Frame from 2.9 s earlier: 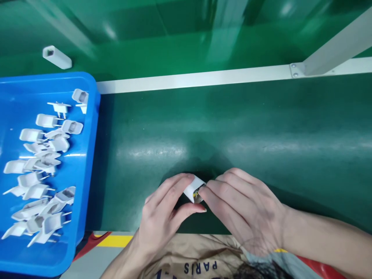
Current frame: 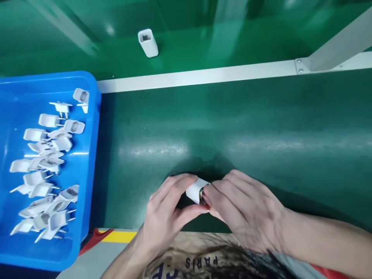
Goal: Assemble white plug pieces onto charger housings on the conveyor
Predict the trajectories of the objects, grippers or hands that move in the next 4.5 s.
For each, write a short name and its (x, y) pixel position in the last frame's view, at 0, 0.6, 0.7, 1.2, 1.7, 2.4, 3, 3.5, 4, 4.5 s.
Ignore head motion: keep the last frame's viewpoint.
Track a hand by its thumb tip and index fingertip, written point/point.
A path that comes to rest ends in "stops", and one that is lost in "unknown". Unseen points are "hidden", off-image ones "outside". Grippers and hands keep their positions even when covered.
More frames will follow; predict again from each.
white charger housing: (198, 191) (190, 198) (190, 195) (202, 190) (211, 191) (215, 190) (204, 163) (182, 180) stops
white charger housing: (148, 43) (148, 43) (148, 43) (148, 43) (148, 43) (148, 43) (148, 43) (274, 1) (198, 135) (202, 133)
white charger housing: hidden hidden hidden hidden (15, 46) (15, 46) (15, 46) (15, 46) (51, 42) (156, 116)
left hand: (204, 205)/(199, 180) (214, 204)/(202, 184) (202, 193)/(205, 188) (208, 191)/(210, 199) (213, 197)/(212, 212) (209, 199)/(207, 208) (191, 180)/(186, 156) (184, 193)/(182, 151) (11, 10)/(43, 33) (153, 126)/(157, 115)
right hand: (212, 200)/(206, 196) (209, 204)/(199, 178) (208, 199)/(200, 176) (216, 166)/(199, 168) (217, 163)/(201, 177) (219, 166)/(201, 176) (203, 178)/(200, 151) (256, 7)/(263, 11) (202, 145)/(192, 118) (195, 185)/(183, 172)

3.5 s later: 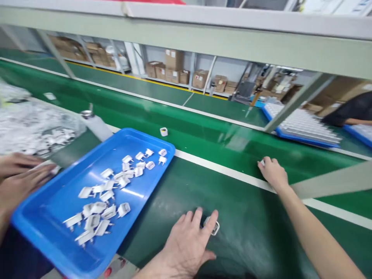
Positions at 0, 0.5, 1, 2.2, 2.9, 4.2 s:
white charger housing: (263, 163) (226, 206) (228, 206) (228, 206) (221, 208) (221, 212)
white charger housing: (164, 132) (175, 136) (202, 183) (199, 209) stops
white two-pin plug piece: hidden hidden hidden (208, 220) (241, 257) (226, 209)
left hand: (205, 248)/(213, 212) (179, 133)/(176, 134) (203, 189)/(204, 183) (203, 231)/(207, 232) (221, 214)/(219, 208) (221, 211)/(219, 210)
right hand: (256, 159)/(258, 160) (225, 213)/(223, 194) (219, 241)/(212, 227) (230, 240)/(228, 224) (233, 246)/(231, 221) (224, 209)/(222, 204)

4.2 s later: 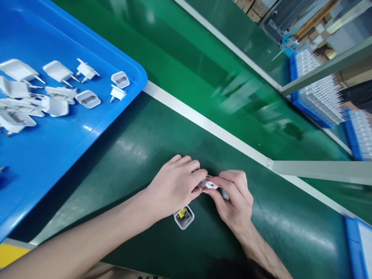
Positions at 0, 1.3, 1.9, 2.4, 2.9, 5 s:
white charger housing: (202, 185) (297, 251) hidden hidden hidden hidden
white charger housing: (172, 183) (172, 183) (176, 182) (177, 168) (179, 175) hidden
white two-pin plug piece: hidden hidden (199, 180) (201, 170) (187, 178) hidden
left hand: (202, 183)/(199, 181) outside (177, 193)/(180, 169) (180, 179)/(178, 155) (182, 181)/(188, 168) (157, 151)/(165, 142)
right hand: (208, 184)/(208, 179) (257, 229)/(264, 198) (197, 183)/(194, 173) (200, 172)/(199, 165) (195, 179)/(187, 174) (206, 196)/(204, 174)

